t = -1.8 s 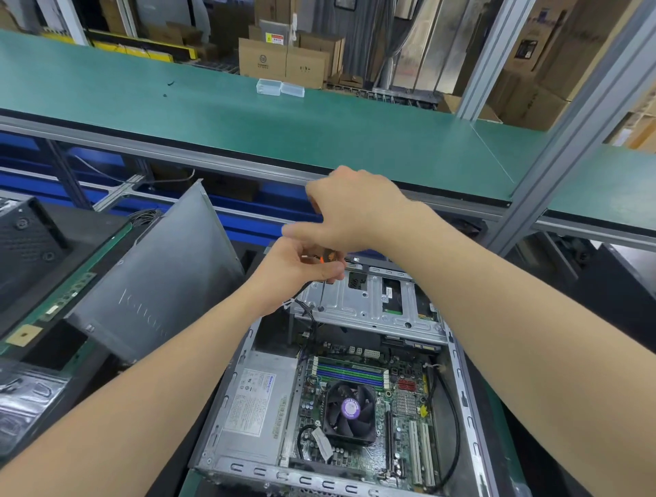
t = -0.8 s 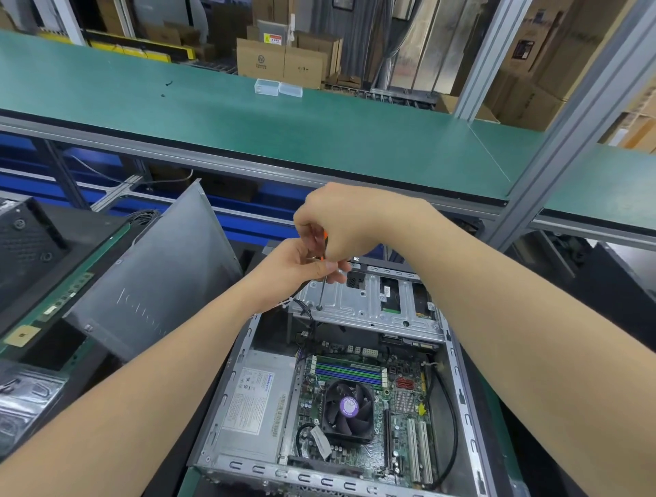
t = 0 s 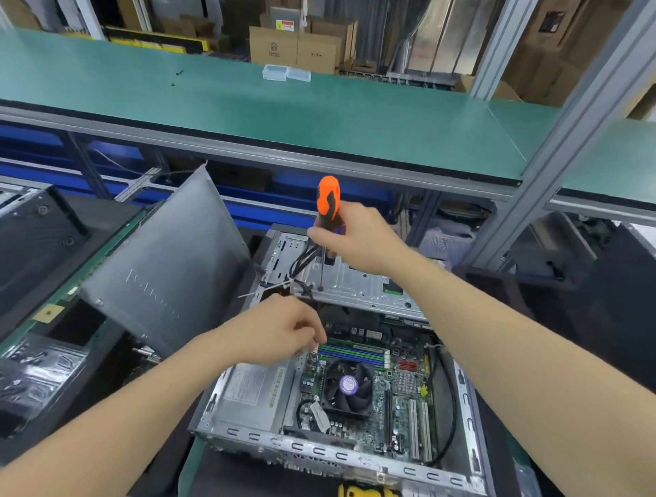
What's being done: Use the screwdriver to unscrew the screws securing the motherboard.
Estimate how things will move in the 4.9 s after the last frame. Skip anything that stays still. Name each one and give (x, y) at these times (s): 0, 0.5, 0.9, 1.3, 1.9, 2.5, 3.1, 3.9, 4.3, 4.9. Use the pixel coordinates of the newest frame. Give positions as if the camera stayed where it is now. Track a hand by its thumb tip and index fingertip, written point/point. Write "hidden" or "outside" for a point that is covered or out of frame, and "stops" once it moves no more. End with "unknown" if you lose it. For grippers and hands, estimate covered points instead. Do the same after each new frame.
orange and black screwdriver: (327, 215) (323, 216) (322, 217) (327, 214) (353, 187) (361, 184) (405, 155) (329, 258) (346, 246) (392, 223)
left hand: (306, 331)/(324, 348) (303, 331)/(317, 338) (296, 334)/(309, 337) (299, 331)/(298, 324) (303, 329)/(302, 331) (302, 331)/(301, 343) (327, 296)/(333, 305) (326, 320)/(328, 319) (330, 325)/(328, 322) (303, 347)/(307, 366)
right hand: (312, 229)/(323, 234) (310, 228)/(319, 238) (309, 227)/(319, 237) (313, 223)/(321, 234) (337, 194)/(344, 213) (346, 190)/(349, 209) (383, 160)/(387, 182) (311, 267)/(326, 283) (324, 255)/(335, 274) (374, 221)/(375, 243)

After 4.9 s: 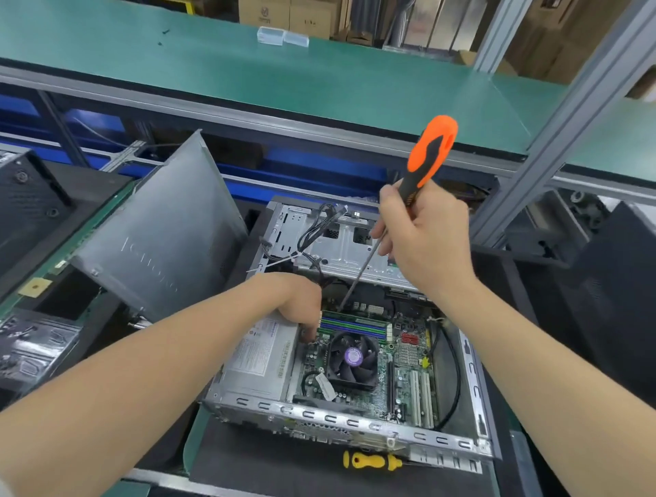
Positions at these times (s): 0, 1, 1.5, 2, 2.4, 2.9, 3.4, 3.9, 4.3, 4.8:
orange and black screwdriver: (409, 189) (350, 225) (350, 223) (336, 224) (323, 226) (332, 243) (333, 221) (323, 232) (326, 214) (331, 222)
left hand: (308, 320)/(311, 338) (297, 313)/(300, 347) (296, 312)/(301, 348) (308, 306)/(315, 333) (334, 264)/(334, 282) (346, 257)/(341, 265) (350, 239)/(341, 242) (346, 235)/(338, 256) (348, 234)/(336, 244) (356, 231)/(353, 249)
right hand: (391, 186)/(390, 210) (334, 227)/(345, 246) (334, 225)/(344, 244) (320, 235)/(327, 249) (308, 238)/(321, 239) (314, 180)/(341, 189) (351, 213)/(331, 226) (283, 179)/(332, 187) (343, 208)/(332, 226) (285, 183)/(342, 184)

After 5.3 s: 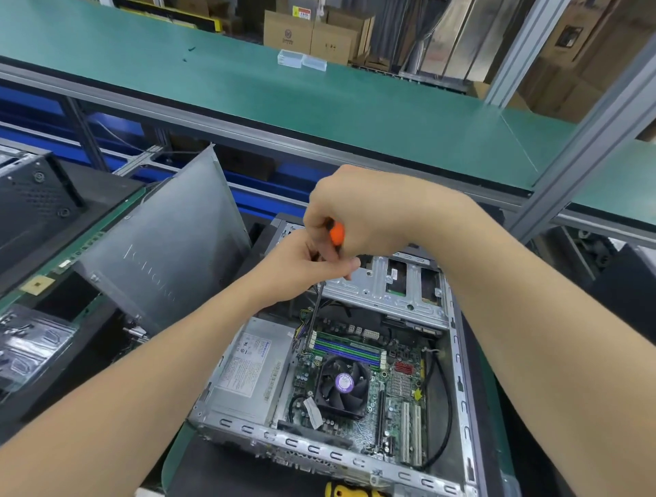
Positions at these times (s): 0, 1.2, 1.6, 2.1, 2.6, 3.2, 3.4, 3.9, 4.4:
orange and black screwdriver: (333, 242) (335, 245) (335, 253) (330, 243) (333, 241) (324, 235) (328, 235) (342, 227) (337, 237)
left hand: (356, 260)/(351, 267) (354, 264)/(354, 266) (357, 259)/(349, 276) (357, 264)/(341, 274) (350, 262)/(338, 270) (335, 275)/(331, 287) (315, 297)/(323, 298) (304, 303)/(323, 302) (326, 300)/(325, 307)
right hand: (344, 240)/(334, 257) (349, 238)/(334, 255) (295, 206)/(346, 209) (323, 245)/(323, 245) (300, 222)/(338, 222) (314, 253)/(316, 246) (311, 247)/(320, 258) (325, 237)/(333, 252) (320, 245)/(329, 260)

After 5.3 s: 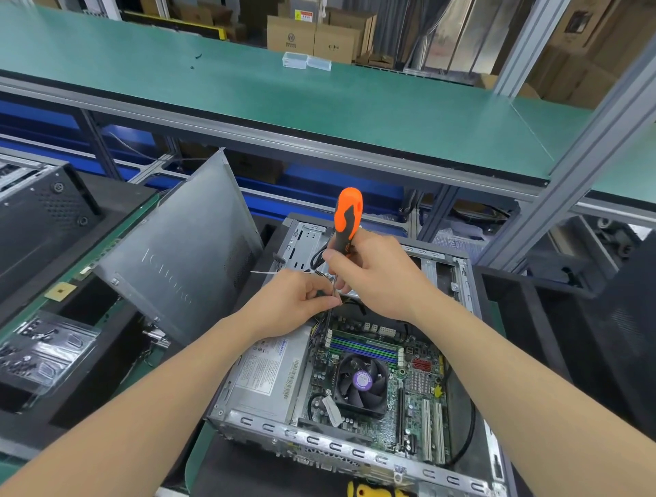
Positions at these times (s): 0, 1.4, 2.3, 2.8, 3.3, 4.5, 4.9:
orange and black screwdriver: (342, 239) (457, 177) (445, 187) (383, 206) (351, 246) (336, 262) (330, 266)
left hand: (339, 296)/(335, 303) (355, 332)/(350, 316) (337, 285)/(336, 285) (343, 293)/(358, 291) (346, 313)/(339, 315) (335, 326)/(322, 329) (333, 332)/(320, 332)
right hand: (328, 248)/(333, 259) (433, 191)/(430, 208) (423, 199)/(421, 214) (361, 220)/(362, 233) (333, 258)/(338, 264) (322, 274)/(328, 280) (316, 285)/(318, 286)

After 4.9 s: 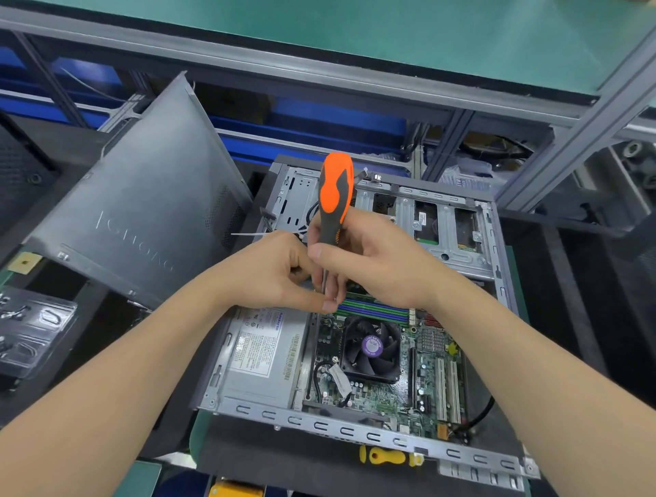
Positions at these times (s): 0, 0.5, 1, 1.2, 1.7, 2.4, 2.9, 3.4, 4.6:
orange and black screwdriver: (330, 223) (327, 235) (328, 229) (328, 230) (327, 230) (326, 231) (319, 246) (341, 269) hidden
left hand: (338, 303)/(322, 302) (333, 315)/(314, 308) (334, 311)/(305, 303) (336, 312)/(302, 302) (336, 312)/(308, 305) (335, 313)/(318, 307) (324, 328)/(330, 315) (341, 353)/(335, 339) (374, 316)/(348, 334)
right hand: (314, 249)/(316, 249) (304, 261)/(312, 257) (306, 256)/(316, 253) (308, 257)/(316, 255) (308, 257)/(316, 255) (306, 257)/(313, 256) (303, 280)/(307, 276) (295, 234)/(380, 252) (362, 237)/(385, 247)

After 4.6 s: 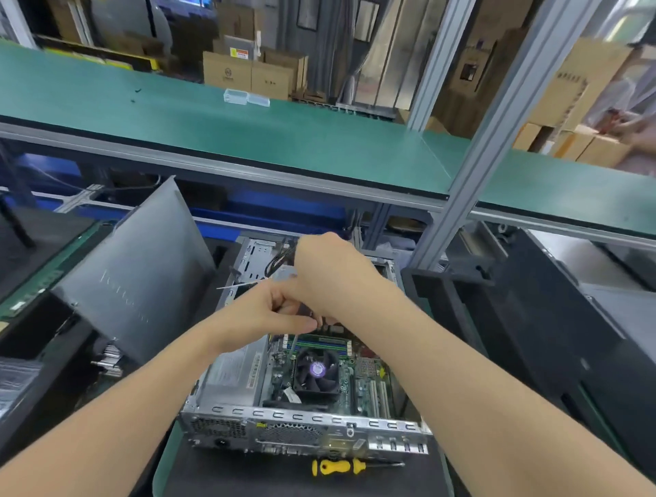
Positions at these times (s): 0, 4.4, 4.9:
left hand: (311, 323)/(295, 330) (312, 336)/(300, 356) (303, 338)/(305, 341)

